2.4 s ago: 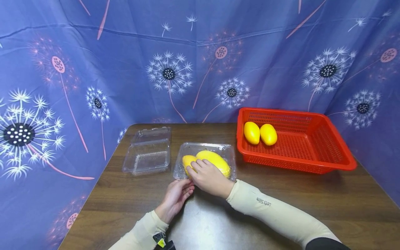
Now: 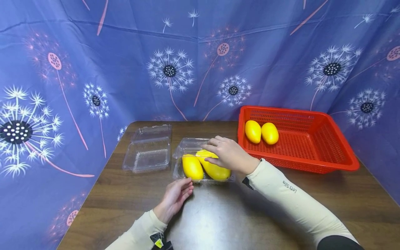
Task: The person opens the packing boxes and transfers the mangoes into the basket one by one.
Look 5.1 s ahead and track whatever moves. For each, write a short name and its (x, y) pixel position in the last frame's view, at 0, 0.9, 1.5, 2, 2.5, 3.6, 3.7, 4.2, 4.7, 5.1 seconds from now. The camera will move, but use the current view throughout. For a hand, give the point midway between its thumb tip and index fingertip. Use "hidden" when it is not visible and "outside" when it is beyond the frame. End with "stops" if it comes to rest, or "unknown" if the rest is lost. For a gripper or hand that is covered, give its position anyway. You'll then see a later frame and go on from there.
clear plastic clamshell box: (204, 160) (204, 160) (204, 160) (204, 160) (204, 158) (204, 151) (204, 150) (204, 149) (205, 155) (205, 155)
left hand: (194, 181) (181, 174) (180, 170) (179, 171) (179, 173) stops
right hand: (207, 154) (208, 153) (213, 151) (212, 148) (216, 136) (225, 115) (224, 113) (225, 113) (226, 115) (226, 121)

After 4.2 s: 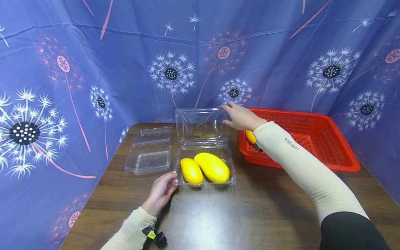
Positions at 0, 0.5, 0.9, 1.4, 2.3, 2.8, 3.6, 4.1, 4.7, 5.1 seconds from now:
right hand: (225, 115) (226, 117) (226, 122) (225, 132) (218, 144) (214, 147) (211, 158) (211, 164) stops

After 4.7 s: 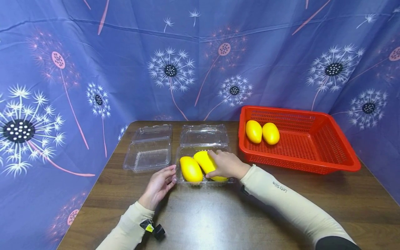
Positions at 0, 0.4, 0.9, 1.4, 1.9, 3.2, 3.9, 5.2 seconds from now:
large long yellow mango: (211, 166) (211, 166) (211, 166) (210, 164) (210, 162) (211, 157) (212, 153) (223, 137)
right hand: (211, 165) (209, 165) (209, 165) (210, 163) (210, 160) (211, 155) (212, 151) (224, 135)

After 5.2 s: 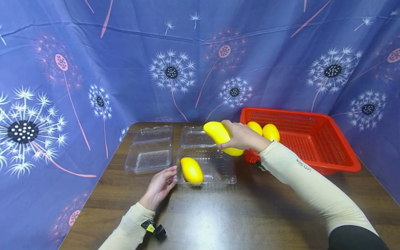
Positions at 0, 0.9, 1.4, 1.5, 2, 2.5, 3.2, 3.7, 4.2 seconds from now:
large long yellow mango: (223, 138) (235, 126) (251, 121) (254, 120) (264, 119) (275, 121) (287, 127) (291, 131) (292, 136)
right hand: (224, 136) (239, 123) (254, 117) (257, 116) (268, 116) (279, 119) (292, 125) (295, 130) (297, 135)

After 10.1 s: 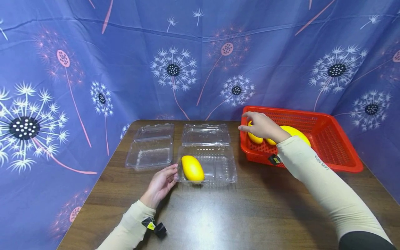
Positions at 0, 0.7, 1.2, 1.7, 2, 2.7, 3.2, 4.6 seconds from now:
right hand: (245, 122) (232, 130) (222, 139) (212, 150) (206, 155) (198, 161) (193, 166) (191, 166)

